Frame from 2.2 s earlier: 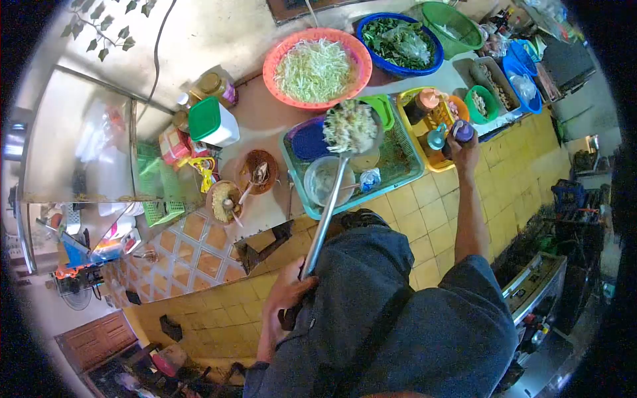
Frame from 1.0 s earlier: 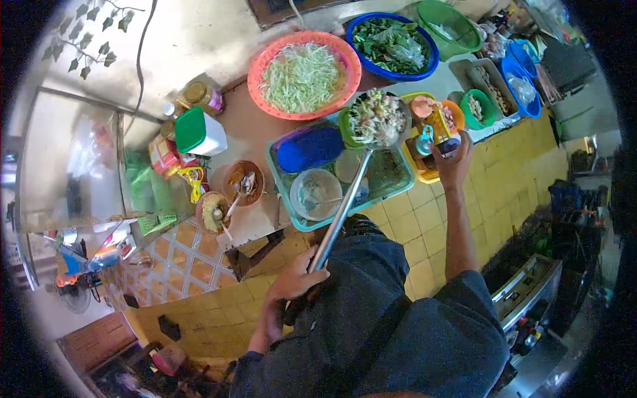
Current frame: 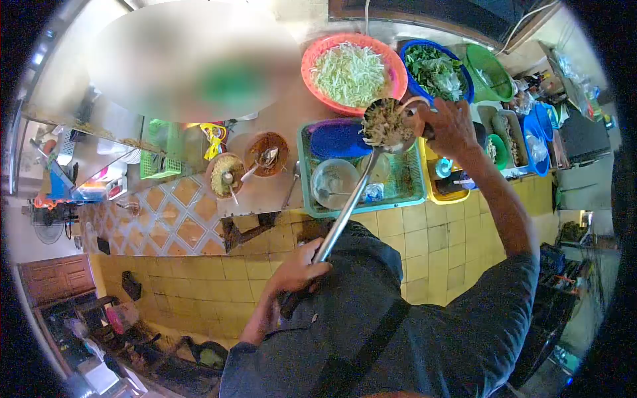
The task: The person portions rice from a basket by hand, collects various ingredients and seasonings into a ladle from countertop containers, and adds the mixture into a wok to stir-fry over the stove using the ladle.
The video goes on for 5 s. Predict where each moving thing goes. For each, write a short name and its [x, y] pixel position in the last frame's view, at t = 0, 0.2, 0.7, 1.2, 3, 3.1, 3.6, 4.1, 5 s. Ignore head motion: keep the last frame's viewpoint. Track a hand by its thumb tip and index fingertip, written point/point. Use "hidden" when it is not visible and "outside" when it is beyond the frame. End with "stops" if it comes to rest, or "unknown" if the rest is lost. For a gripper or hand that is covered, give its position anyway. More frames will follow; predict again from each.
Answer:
long-handled metal ladle: [358, 190] [361, 192] [351, 185] [277, 197] [191, 234] [190, 233] [203, 223] [208, 214] [201, 213]
dark sauce bottle with peach cap: [453, 129] [456, 132] [441, 113] [442, 146] hidden [443, 137] stops
metal chili-paste spoon: [258, 166] [258, 166] [258, 166] [258, 166] [285, 160] [277, 158] [268, 152] [268, 155] [272, 145]
left hand: [331, 267]/[325, 255] [332, 267]/[329, 254] [330, 259]/[330, 244] [276, 270]/[277, 254] [190, 294]/[193, 281] [187, 291]/[190, 276] [195, 291]/[198, 277] [198, 280]/[203, 268] [192, 277]/[195, 264]
right hand: [436, 131]/[428, 109] [439, 135]/[426, 117] [434, 124]/[436, 94] [446, 139]/[446, 128] [294, 165]/[295, 164] [293, 165]/[295, 158] [292, 154]/[284, 147] [293, 167]/[286, 157] [293, 156]/[290, 148]

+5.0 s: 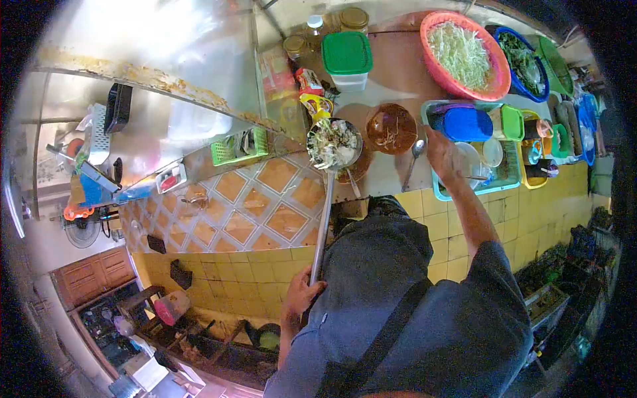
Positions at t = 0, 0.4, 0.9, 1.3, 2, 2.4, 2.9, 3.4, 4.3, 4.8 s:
long-handled metal ladle: [326, 205] [327, 204] [331, 202] [328, 200] [331, 192] [341, 192] [335, 189] [327, 191] [331, 185] [328, 183]
metal chili-paste spoon: [410, 125] [409, 136] [400, 145] [396, 149] [409, 142] [398, 133] [408, 126] [405, 131] [400, 141] [400, 137]
left hand: [324, 284]/[322, 266] [324, 284]/[324, 265] [329, 282]/[327, 262] [328, 278]/[327, 260] [327, 269]/[324, 255] [334, 269]/[333, 251] [334, 271]/[331, 256] [335, 271]/[332, 259] [338, 263]/[333, 252] [330, 262]/[327, 251]
right hand: [430, 139]/[426, 130] [425, 146]/[423, 139] [414, 156]/[410, 155] [408, 157]/[403, 158] [425, 153]/[419, 150] [422, 154]/[417, 143] [429, 143]/[426, 133] [428, 146]/[425, 142] [410, 154]/[408, 152] [419, 157]/[414, 147]

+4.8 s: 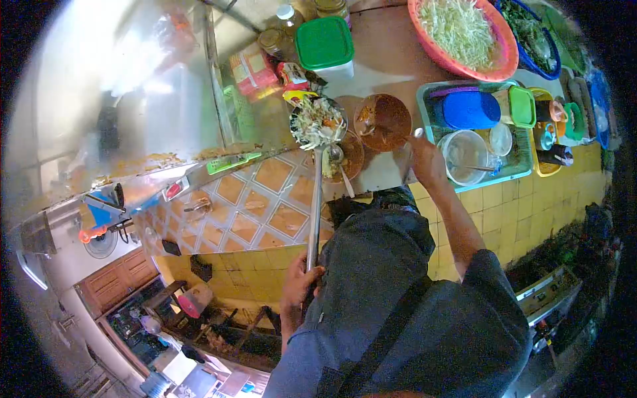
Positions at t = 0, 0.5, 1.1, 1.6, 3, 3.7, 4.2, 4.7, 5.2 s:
long-handled metal ladle: [317, 187] [318, 190] [320, 193] [318, 196] [337, 198] [326, 201] [326, 201] [326, 200] [334, 198]
metal chili-paste spoon: [390, 133] [389, 128] [390, 143] [392, 146] [395, 130] [389, 120] [390, 128] [396, 127] [395, 142]
left hand: [323, 269]/[320, 256] [323, 272]/[321, 260] [327, 273]/[323, 264] [325, 275]/[323, 262] [332, 281]/[329, 272] [334, 281]/[332, 264] [337, 282]/[333, 268] [344, 282]/[336, 265] [356, 277]/[350, 263]
right hand: [417, 148]/[411, 137] [419, 142]/[412, 132] [412, 154]/[408, 151] [415, 154]/[409, 153] [431, 155]/[425, 143] [425, 132]/[416, 125] [429, 133]/[426, 132] [430, 140]/[429, 140] [419, 144]/[416, 149]

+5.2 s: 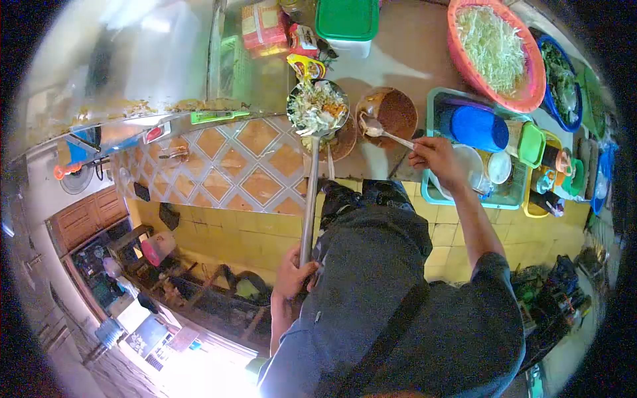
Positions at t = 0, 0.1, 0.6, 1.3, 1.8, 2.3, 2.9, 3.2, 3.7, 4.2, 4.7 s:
long-handled metal ladle: [314, 177] [316, 177] [342, 195] [387, 264] [480, 230] [564, 204] [550, 216] [557, 216] [569, 213] [574, 212] [574, 210]
metal chili-paste spoon: [392, 136] [394, 135] [401, 117] [434, 168] hidden hidden hidden hidden hidden hidden hidden
left hand: [318, 264]/[315, 248] [324, 264]/[320, 247] [351, 280]/[345, 270] [398, 320]/[392, 314] [455, 298]/[452, 290] [547, 268]/[543, 263] [544, 280]/[540, 277] [550, 279]/[543, 275] [559, 280]/[556, 274] [564, 276]/[561, 271] [565, 273]/[563, 267]
right hand: [417, 146]/[412, 150] [422, 142]/[415, 144] [431, 141]/[426, 132] [477, 205]/[476, 192] [563, 232]/[566, 225] [564, 179]/[567, 172] [566, 174]/[572, 168] [570, 173]/[569, 172] [573, 179]/[572, 177] [566, 171]/[564, 166] [565, 180]/[567, 171]

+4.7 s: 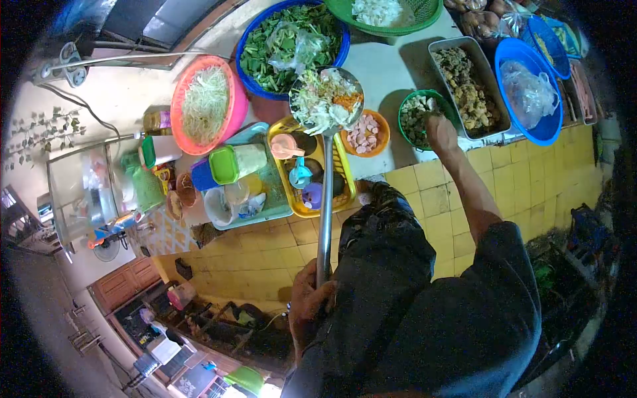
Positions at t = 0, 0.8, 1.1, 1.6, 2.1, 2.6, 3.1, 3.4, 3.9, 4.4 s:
long-handled metal ladle: [327, 183] [335, 179] [319, 188] [286, 235] [279, 355] [328, 396] outside outside stops
handful of pale chopped pieces: hidden hidden hidden [423, 112] [387, 93] [220, 357] outside outside outside outside
left hand: [336, 283]/[332, 272] [336, 277]/[331, 267] [328, 283]/[323, 274] [314, 320]/[310, 312] [317, 372]/[313, 364] [346, 391]/[346, 389] outside outside outside outside
right hand: [432, 126]/[427, 113] [410, 121]/[412, 117] [425, 116]/[423, 113] [413, 112]/[413, 110] [378, 109]/[368, 90] [220, 357]/[217, 355] outside outside outside outside

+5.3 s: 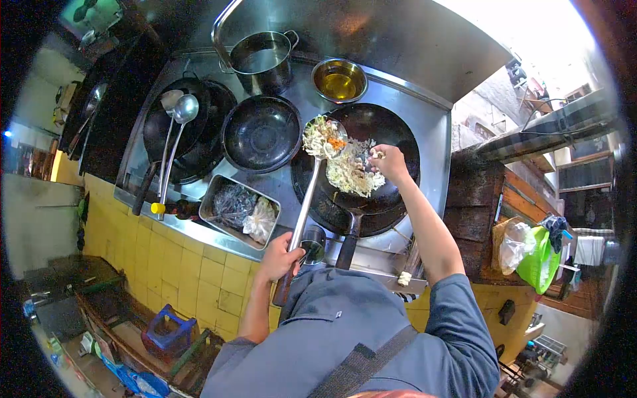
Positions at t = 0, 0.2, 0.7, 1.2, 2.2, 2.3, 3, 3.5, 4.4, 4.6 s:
long-handled metal ladle: [309, 194] [308, 193] [311, 193] [312, 198] [316, 217] [315, 217] [337, 211] [387, 222] [384, 216] [409, 211]
left hand: [304, 251]/[301, 246] [303, 252]/[299, 247] [304, 251]/[301, 248] [305, 255]/[303, 252] [304, 285]/[304, 274] [305, 283]/[304, 274] [341, 297]/[337, 279] [364, 316]/[364, 303] [343, 300]/[341, 289] [340, 282]/[333, 268]
right hand: [372, 158]/[373, 155] [373, 160]/[371, 155] [379, 156]/[377, 150] [379, 156]/[379, 157] [265, 144]/[266, 144] [265, 143]/[266, 143] [335, 216]/[337, 210] [393, 261]/[392, 247] [412, 257]/[409, 237] [408, 260]/[415, 242]

